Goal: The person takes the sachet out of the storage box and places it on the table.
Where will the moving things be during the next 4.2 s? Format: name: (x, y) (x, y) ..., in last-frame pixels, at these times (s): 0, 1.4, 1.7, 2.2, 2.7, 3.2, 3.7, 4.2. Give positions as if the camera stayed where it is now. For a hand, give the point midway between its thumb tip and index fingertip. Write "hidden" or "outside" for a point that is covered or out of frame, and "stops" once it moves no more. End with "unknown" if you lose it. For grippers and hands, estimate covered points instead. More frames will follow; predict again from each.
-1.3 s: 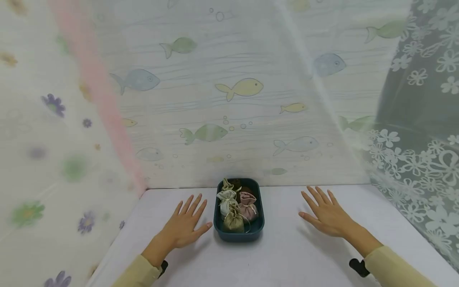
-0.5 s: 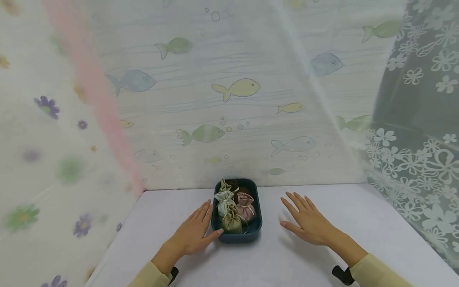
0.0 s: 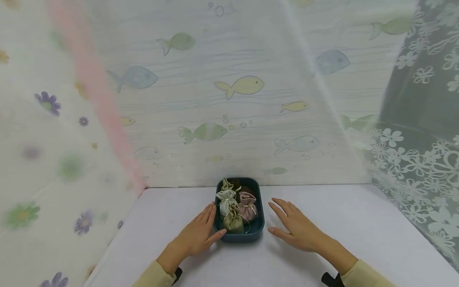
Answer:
olive green drawstring sachet: (234, 221) (232, 221) (232, 221) (231, 222) (232, 221) (235, 220) (240, 216) (250, 212)
right hand: (266, 214) (233, 218) (232, 219) (234, 223) (236, 222) (237, 218) (243, 212) (254, 207)

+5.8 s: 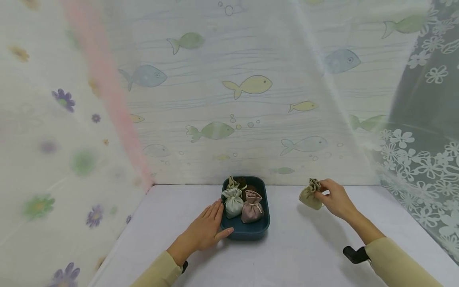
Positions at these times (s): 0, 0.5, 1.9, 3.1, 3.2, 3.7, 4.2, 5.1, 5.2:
right hand: (312, 190) (314, 188) (315, 191) (324, 199) (324, 200) (315, 203) (296, 206) (266, 202) (263, 202)

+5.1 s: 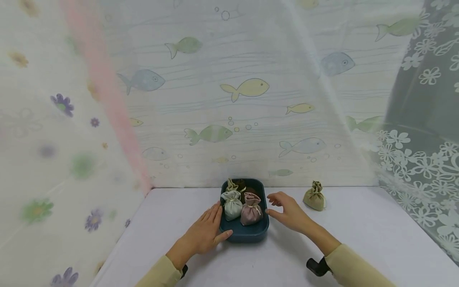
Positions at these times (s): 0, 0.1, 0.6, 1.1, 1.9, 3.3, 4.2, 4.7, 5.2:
pink drawstring sachet: (251, 211) (251, 211) (251, 211) (250, 211) (250, 213) (269, 198) (286, 194) (285, 198) (285, 198)
right hand: (264, 204) (262, 203) (255, 202) (251, 203) (250, 208) (268, 193) (286, 190) (285, 194) (288, 194)

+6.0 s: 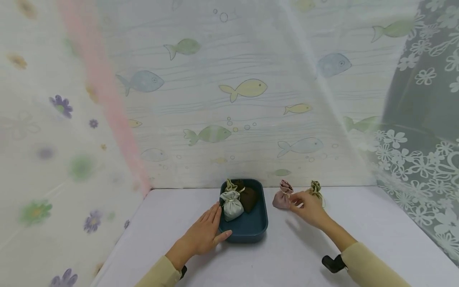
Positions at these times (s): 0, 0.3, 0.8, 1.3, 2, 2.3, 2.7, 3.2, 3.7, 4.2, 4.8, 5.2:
pale mint drawstring sachet: (232, 207) (232, 207) (232, 207) (232, 207) (232, 207) (231, 207) (232, 208) (233, 209) (237, 207) (258, 202) (281, 204) (299, 206)
right hand: (287, 203) (279, 204) (261, 203) (247, 202) (235, 199) (234, 200) (231, 202) (232, 205) (236, 201) (256, 197) (279, 200) (298, 202)

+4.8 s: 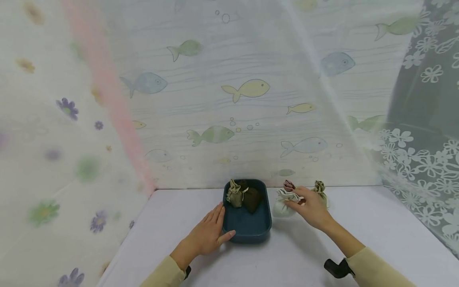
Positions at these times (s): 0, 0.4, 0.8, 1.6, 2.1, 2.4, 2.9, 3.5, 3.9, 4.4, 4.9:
pale mint drawstring sachet: (285, 204) (303, 206) (317, 211) (316, 209) (321, 210) stops
right hand: (283, 200) (302, 202) (315, 204) (322, 205) (325, 202) (314, 198) (285, 194) (258, 189) (250, 189) (246, 189) (245, 194)

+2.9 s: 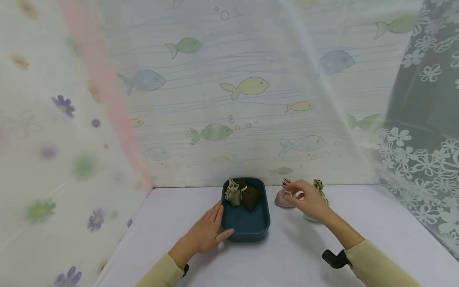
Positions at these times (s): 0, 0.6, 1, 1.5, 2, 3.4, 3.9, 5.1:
dark brown drawstring sachet: (250, 196) (250, 196) (250, 196) (248, 199) (251, 200) (270, 196) (280, 204) (286, 215)
right hand: (283, 193) (257, 188) (248, 188) (244, 187) (243, 193) (267, 185) (282, 195) (287, 204)

